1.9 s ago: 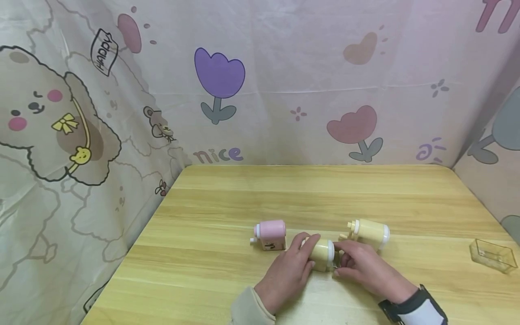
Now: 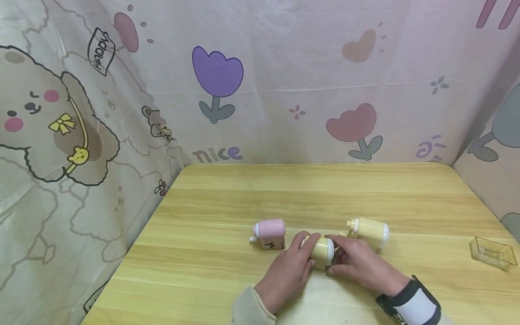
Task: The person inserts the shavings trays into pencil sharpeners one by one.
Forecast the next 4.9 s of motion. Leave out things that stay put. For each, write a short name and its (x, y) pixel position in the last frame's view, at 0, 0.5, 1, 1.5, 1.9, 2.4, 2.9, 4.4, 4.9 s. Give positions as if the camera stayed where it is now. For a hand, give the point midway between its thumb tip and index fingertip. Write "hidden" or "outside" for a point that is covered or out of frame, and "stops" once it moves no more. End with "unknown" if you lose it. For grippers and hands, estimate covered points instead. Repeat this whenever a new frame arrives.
yellow pencil sharpener: (320, 252) (321, 252) (320, 252) (320, 251) (320, 252) (320, 246) (319, 234) (315, 234) (315, 234)
left hand: (314, 251) (314, 251) (315, 251) (315, 251) (315, 251) (312, 244) (312, 230) (326, 271) (325, 272)
right hand: (323, 260) (322, 262) (321, 262) (318, 259) (317, 260) (329, 254) (347, 252) unknown

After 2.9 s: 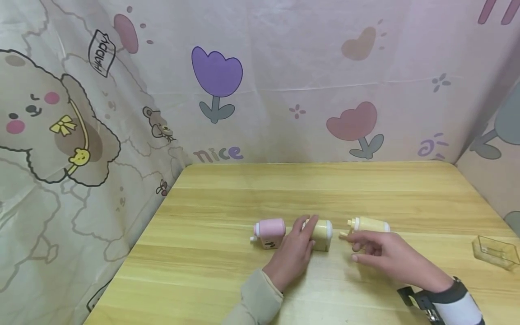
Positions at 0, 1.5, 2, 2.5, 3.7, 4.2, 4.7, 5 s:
clear shavings tray: (496, 253) hidden hidden (452, 243) (411, 266) (405, 274) stops
left hand: (311, 229) (326, 271) (325, 271) (325, 273) (334, 281) (360, 259) (361, 225) (358, 233)

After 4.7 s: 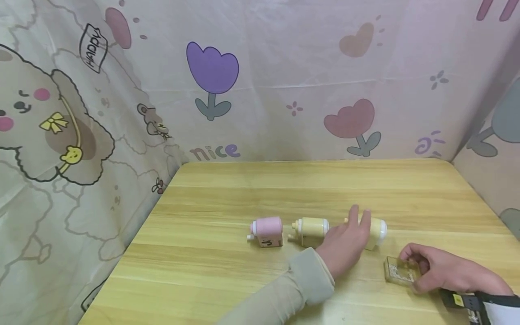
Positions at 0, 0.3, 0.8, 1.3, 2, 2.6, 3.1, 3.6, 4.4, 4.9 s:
yellow pencil sharpener: (370, 231) (370, 232) (371, 243) (350, 260) (342, 260) stops
clear shavings tray: (401, 272) (401, 271) (400, 270) (399, 269) (393, 268) (376, 267) (367, 270) (365, 268) (362, 267) (361, 268)
left hand: (358, 224) (355, 231) (355, 244) (334, 257) stops
right hand: (406, 277) (406, 276) (404, 275) (404, 275) (397, 274) (380, 273) (369, 272) (364, 271) (356, 269) (353, 268)

